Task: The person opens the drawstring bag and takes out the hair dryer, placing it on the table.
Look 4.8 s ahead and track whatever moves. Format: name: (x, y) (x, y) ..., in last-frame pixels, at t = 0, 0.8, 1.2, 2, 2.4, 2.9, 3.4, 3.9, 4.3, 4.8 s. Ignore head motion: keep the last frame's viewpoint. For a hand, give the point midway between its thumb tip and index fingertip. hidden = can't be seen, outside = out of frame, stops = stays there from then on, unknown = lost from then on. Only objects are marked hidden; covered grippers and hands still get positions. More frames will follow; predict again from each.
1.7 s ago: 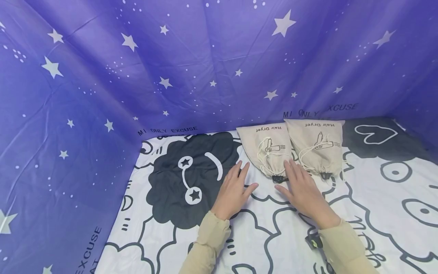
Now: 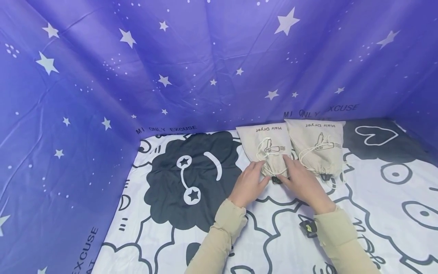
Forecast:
beige drawstring bag: (267, 148) (267, 147) (267, 147) (266, 146) (265, 147) (263, 147) (262, 147) (260, 148) (257, 148) (254, 148)
left hand: (273, 169) (277, 174) (277, 175) (275, 172) (273, 172) (271, 173) (269, 173) (266, 173) (264, 174) (261, 174)
right hand: (288, 165) (288, 165) (288, 166) (288, 167) (285, 167) (283, 168) (280, 168) (277, 169) (275, 169) (271, 169)

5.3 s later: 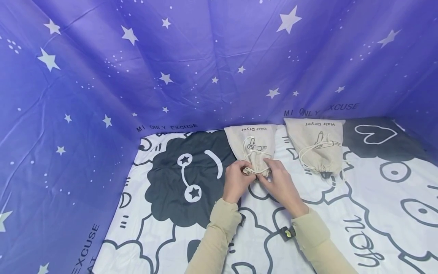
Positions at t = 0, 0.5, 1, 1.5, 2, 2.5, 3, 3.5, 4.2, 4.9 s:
beige drawstring bag: (253, 147) (248, 147) (242, 148) (238, 149) stops
left hand: (258, 172) (254, 172) (248, 171) (242, 172) (241, 175) stops
right hand: (269, 167) (263, 167) (256, 167) (251, 168) (252, 171) (254, 173) (254, 173) (255, 173) (255, 172) (260, 171)

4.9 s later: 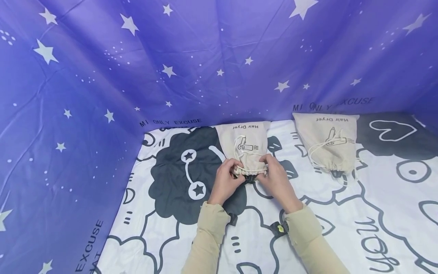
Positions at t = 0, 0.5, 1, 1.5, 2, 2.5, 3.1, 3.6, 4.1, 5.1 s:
left hand: (248, 173) (243, 167) (243, 168) (243, 168) (243, 169) (243, 170) (238, 170) (237, 169) (236, 169) (231, 165)
right hand: (267, 169) (269, 168) (270, 166) (270, 166) (271, 166) (270, 166) (273, 166) (273, 166) (275, 166) (276, 164)

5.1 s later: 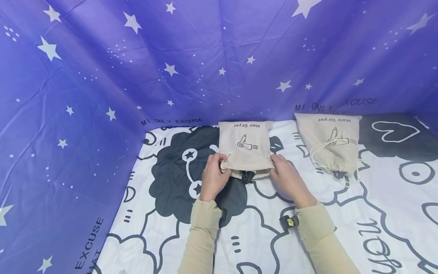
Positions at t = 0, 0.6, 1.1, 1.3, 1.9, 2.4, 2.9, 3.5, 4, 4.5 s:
left hand: (232, 165) (230, 165) (222, 164) (223, 163) (220, 161) (223, 163) (226, 167) (225, 168) (222, 170) (220, 164)
right hand: (278, 164) (275, 166) (277, 167) (277, 168) (274, 171) (270, 173) (275, 147) (276, 122) (277, 126) (278, 130)

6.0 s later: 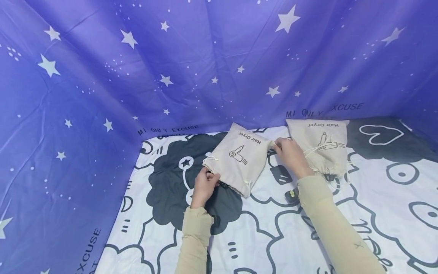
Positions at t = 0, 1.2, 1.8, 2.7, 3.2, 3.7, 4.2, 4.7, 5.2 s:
white hair dryer with black cord: (224, 185) hidden (211, 175) hidden hidden hidden (208, 168) stops
left hand: (222, 173) (215, 162) (217, 176) (227, 182) (224, 176) (217, 168) stops
right hand: (281, 146) (290, 159) (283, 156) (288, 161) (287, 165) (286, 163) (281, 158) stops

